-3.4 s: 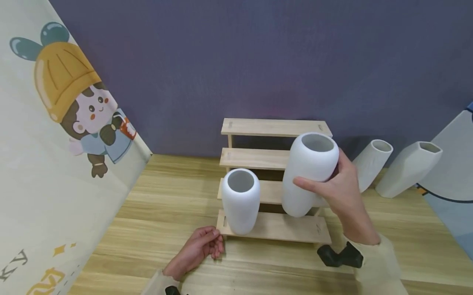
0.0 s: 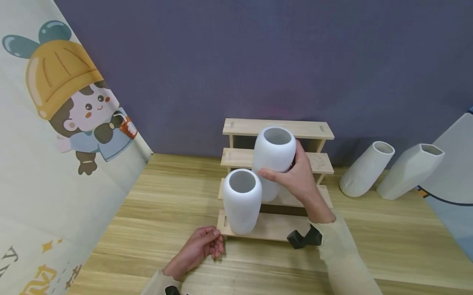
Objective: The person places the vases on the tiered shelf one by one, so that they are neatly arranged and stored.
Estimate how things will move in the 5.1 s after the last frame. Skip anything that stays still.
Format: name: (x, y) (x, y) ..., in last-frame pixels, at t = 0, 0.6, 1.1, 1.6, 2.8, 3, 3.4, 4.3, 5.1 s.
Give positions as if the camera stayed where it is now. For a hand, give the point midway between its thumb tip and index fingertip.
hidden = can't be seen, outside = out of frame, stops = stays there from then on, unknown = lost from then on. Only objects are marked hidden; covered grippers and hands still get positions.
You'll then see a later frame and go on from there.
large rounded white vase: (272, 164) (272, 164) (267, 176) stops
left hand: (222, 239) (221, 240) (210, 250) (209, 250) (208, 247) stops
right hand: (272, 155) (275, 156) (277, 173) (291, 181) (318, 193) (325, 193) (338, 193) (374, 191) (385, 192)

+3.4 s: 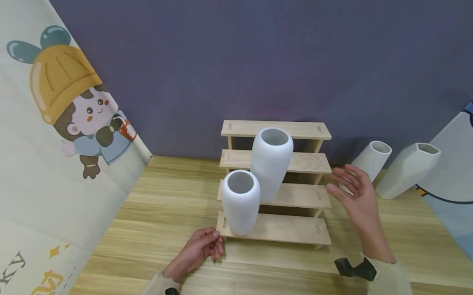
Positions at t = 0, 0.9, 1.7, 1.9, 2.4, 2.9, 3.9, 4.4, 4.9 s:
right hand: (342, 178) (374, 173) (383, 175) (382, 175) (377, 171) (379, 168) (376, 162) (371, 160) (371, 159)

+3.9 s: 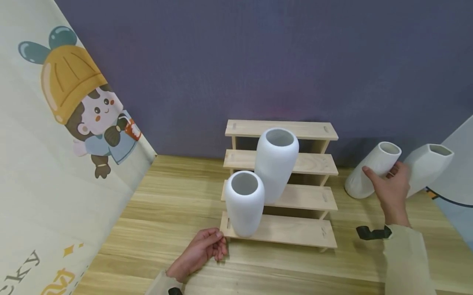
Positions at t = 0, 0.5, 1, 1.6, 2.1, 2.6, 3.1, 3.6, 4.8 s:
tapered textured white vase: (372, 170) (373, 170) (373, 170) (373, 170) (377, 166) (380, 168) (383, 170) (383, 170) (391, 169)
right hand: (385, 163) (379, 161) (379, 160) (380, 158) (384, 155) (386, 155) (388, 155) (388, 157) (392, 155)

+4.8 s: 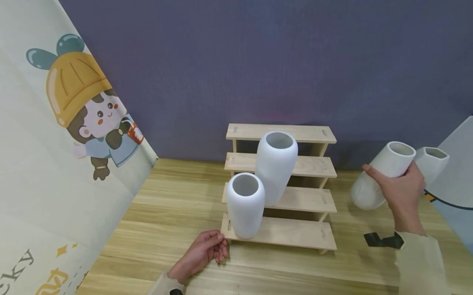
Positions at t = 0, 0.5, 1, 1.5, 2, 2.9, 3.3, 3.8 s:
tapered textured white vase: (382, 175) (385, 173) (390, 182) (394, 178) (395, 175) (394, 146) (398, 139) (401, 135)
right hand: (385, 162) (387, 159) (392, 166) (395, 164) (396, 160) (394, 132) (397, 125) (399, 121)

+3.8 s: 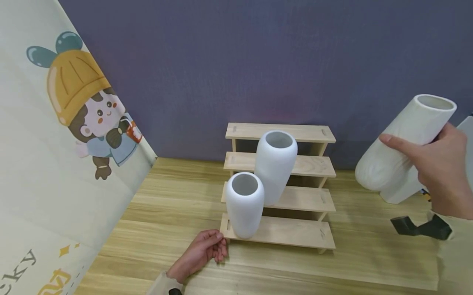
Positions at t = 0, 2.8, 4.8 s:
tapered textured white vase: (404, 143) (343, 127) (306, 122)
right hand: (402, 129) (340, 110) (300, 110)

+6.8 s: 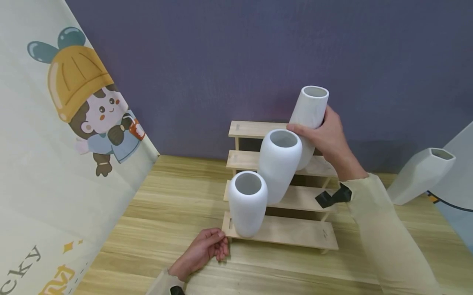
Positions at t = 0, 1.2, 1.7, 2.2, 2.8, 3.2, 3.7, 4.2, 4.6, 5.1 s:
right hand: (301, 114) (315, 130) (324, 137) (333, 134) (348, 147) (358, 156) (372, 166) (387, 172) (398, 178) (415, 185)

